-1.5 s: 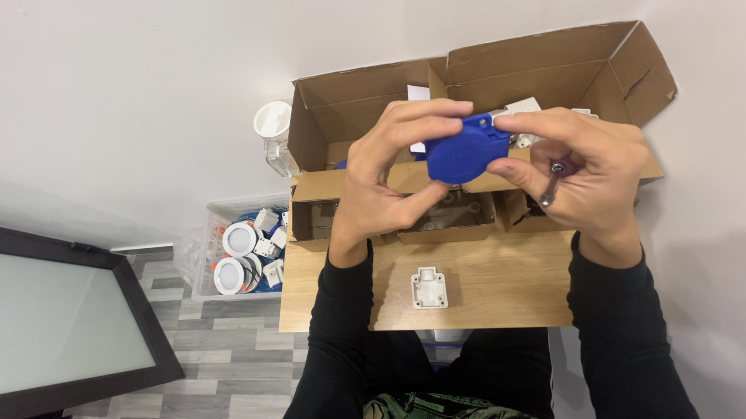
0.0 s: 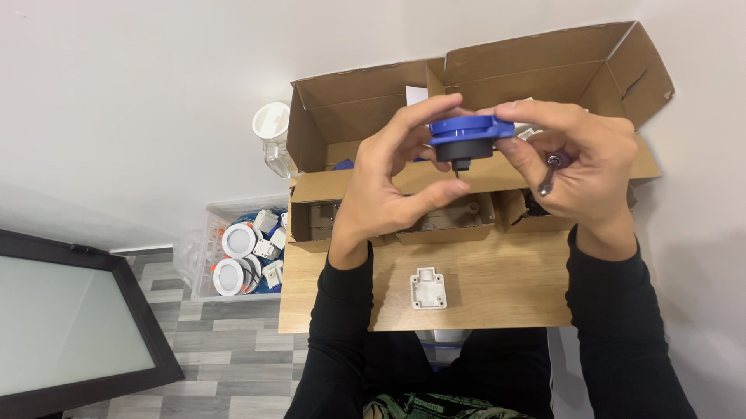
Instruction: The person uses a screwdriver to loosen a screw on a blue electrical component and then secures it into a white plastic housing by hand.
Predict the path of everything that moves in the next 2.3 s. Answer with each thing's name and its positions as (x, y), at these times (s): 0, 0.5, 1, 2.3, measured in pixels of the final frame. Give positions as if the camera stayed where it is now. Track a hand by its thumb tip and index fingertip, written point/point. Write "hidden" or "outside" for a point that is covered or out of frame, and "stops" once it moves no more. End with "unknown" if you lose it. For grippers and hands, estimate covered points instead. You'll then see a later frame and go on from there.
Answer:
blue socket with flip lid: (467, 136) (432, 136) (371, 111) hidden
screwdriver with orange and purple handle: (554, 168) (551, 163) (488, 224) (476, 231)
white plastic housing: (428, 289) (428, 289) (428, 289) (431, 242)
left hand: (471, 186)/(458, 101) (435, 166)/(426, 104) (394, 128)/(360, 78) (345, 97)/(337, 104)
right hand: (498, 137)/(507, 111) (503, 132)/(507, 97) (443, 248)/(438, 226) (446, 269)/(421, 234)

